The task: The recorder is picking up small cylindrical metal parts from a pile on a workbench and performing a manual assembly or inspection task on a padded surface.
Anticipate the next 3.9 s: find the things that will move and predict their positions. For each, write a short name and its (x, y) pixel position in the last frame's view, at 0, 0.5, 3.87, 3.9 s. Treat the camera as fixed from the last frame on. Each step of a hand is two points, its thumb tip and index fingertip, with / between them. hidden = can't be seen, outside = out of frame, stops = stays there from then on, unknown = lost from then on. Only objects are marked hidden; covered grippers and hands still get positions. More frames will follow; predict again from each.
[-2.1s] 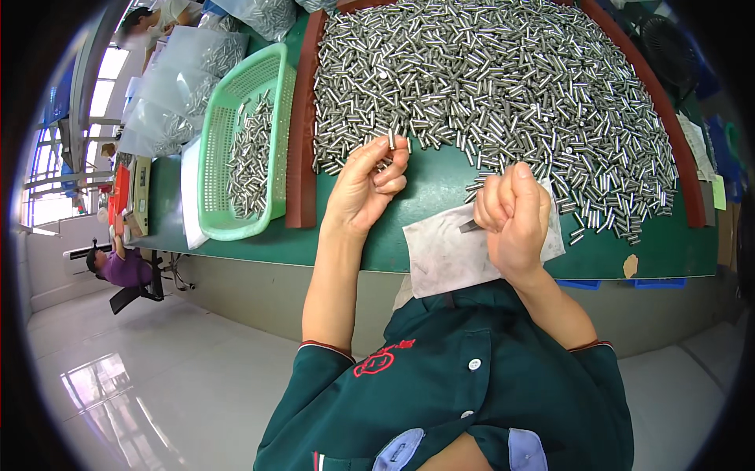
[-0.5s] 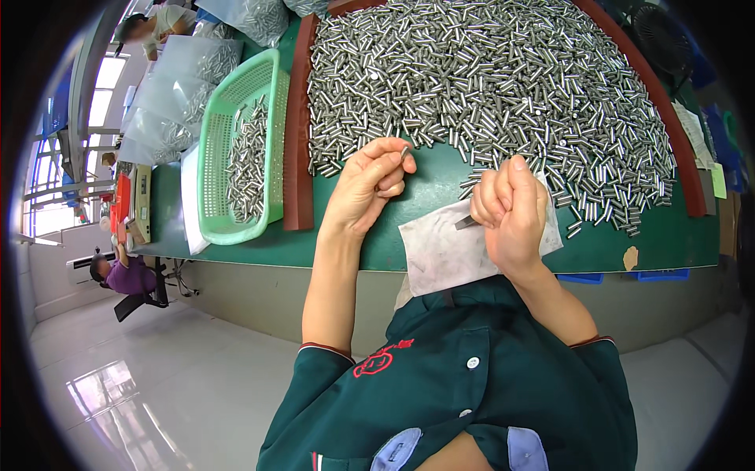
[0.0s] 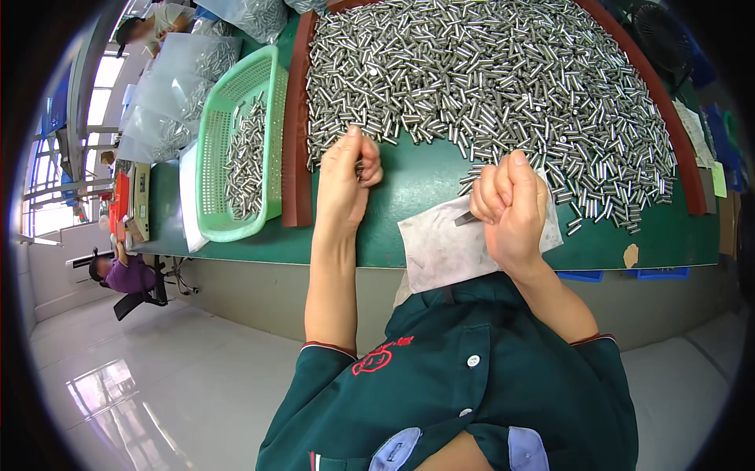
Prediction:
left hand: (356, 134)/(374, 146) (385, 148)/(382, 143) (439, 226)/(429, 229) (439, 226)/(429, 229)
right hand: (512, 155)/(509, 201) (517, 152)/(509, 199) (497, 163)/(487, 212) (492, 165)/(484, 213)

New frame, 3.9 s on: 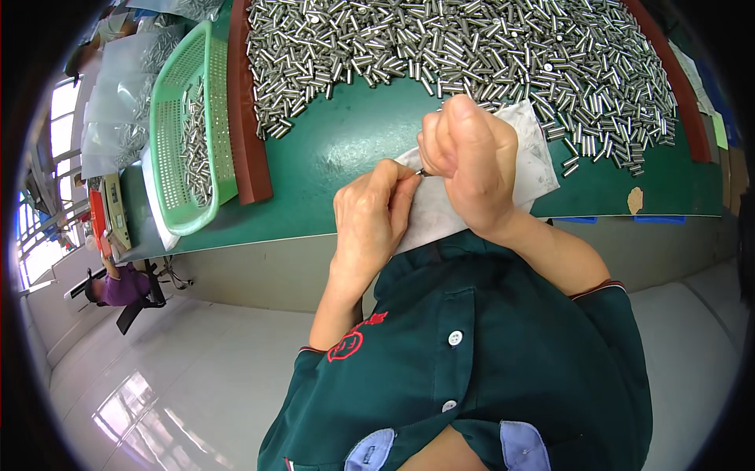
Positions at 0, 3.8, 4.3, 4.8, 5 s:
left hand: (410, 179)/(399, 183) (323, 102)/(324, 97) (307, 100)/(311, 96) (352, 103)/(326, 105) (347, 109)/(332, 111)
right hand: (461, 98)/(458, 159) (477, 83)/(480, 140) unknown

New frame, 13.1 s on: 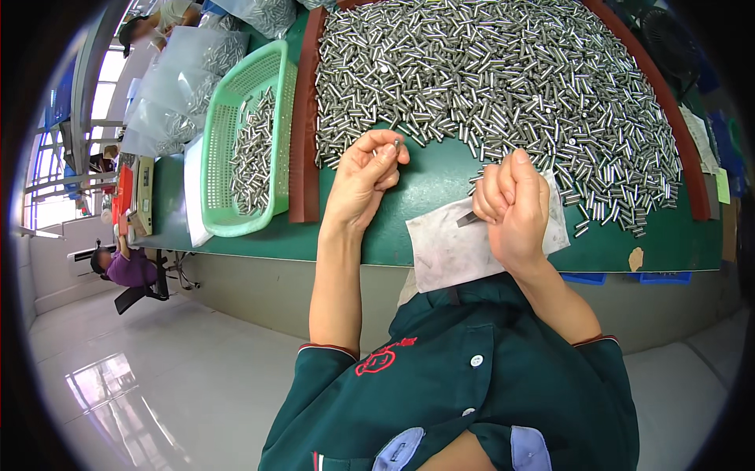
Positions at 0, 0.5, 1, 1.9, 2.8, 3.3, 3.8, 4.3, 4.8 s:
flat metal scraper tool: (467, 219) (468, 219) (469, 218) (469, 219) (467, 219) (467, 219) (468, 221) (478, 213) (483, 218)
small metal cylinder: hidden hidden hidden hidden hidden hidden (397, 153) (456, 220) (460, 220)
left hand: (389, 147)/(397, 142) (394, 133)/(393, 147) (417, 141)/(396, 149) (387, 138)/(399, 149) (342, 151)/(340, 146) (353, 151)/(353, 146) (391, 157)/(395, 152) (446, 222)/(447, 218) (450, 223)/(448, 220)
right hand: (517, 152)/(511, 200) (518, 154)/(513, 199) (519, 152)/(513, 201) (518, 152)/(512, 199) (523, 150)/(515, 193) (524, 150)/(517, 195) (523, 153)/(517, 198) (541, 146)/(530, 195) (536, 154)/(525, 200)

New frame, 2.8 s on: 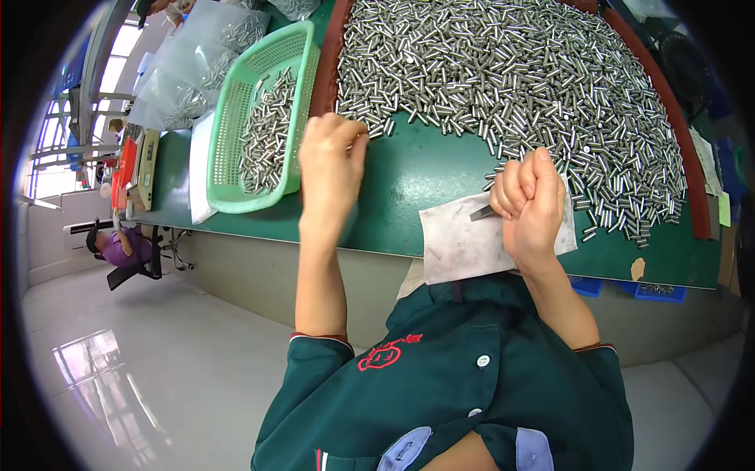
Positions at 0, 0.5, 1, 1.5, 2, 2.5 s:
flat metal scraper tool: (481, 213) (481, 213) (481, 216) (493, 208) stops
small metal cylinder: hidden hidden (414, 144) (468, 215) (471, 216) hidden
left hand: (359, 137)/(358, 131) (370, 139)/(370, 133) (408, 147)/(413, 143) (457, 216)/(460, 212) (461, 218)/(460, 215) unknown
right hand: (540, 152)/(529, 192) (541, 151)/(531, 194) (540, 154)/(531, 197) (558, 150)/(544, 195) (553, 157)/(539, 200) (549, 155)/(535, 198)

